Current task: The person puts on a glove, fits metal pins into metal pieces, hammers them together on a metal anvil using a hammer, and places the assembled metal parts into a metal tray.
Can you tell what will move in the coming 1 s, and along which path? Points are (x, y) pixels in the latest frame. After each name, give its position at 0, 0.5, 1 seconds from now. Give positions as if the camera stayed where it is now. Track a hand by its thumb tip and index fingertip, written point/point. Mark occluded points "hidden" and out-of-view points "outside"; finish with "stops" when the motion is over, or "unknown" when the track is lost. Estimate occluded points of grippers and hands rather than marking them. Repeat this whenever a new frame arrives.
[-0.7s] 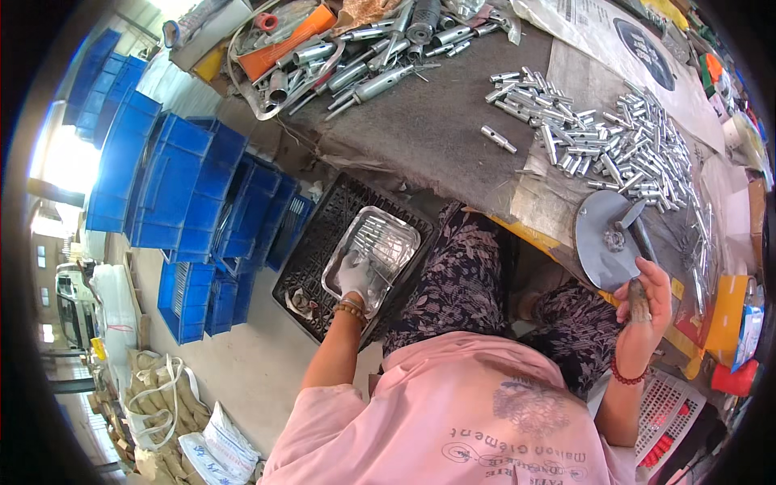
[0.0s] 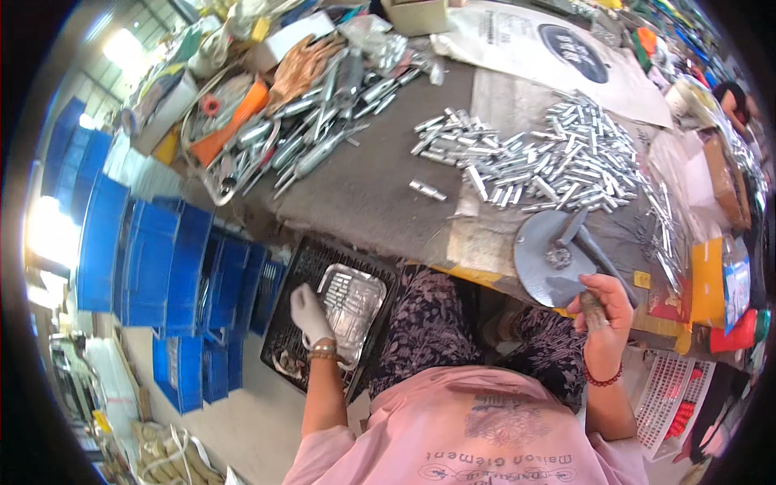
small silver cylindrical metal piece: (427, 190) (457, 214) (490, 240)
left hand: (306, 285)/(308, 286) (410, 196)/(425, 177) (473, 230)/(480, 215)
right hand: (585, 300)/(583, 277) (592, 310)/(598, 292) (657, 271)/(661, 256)

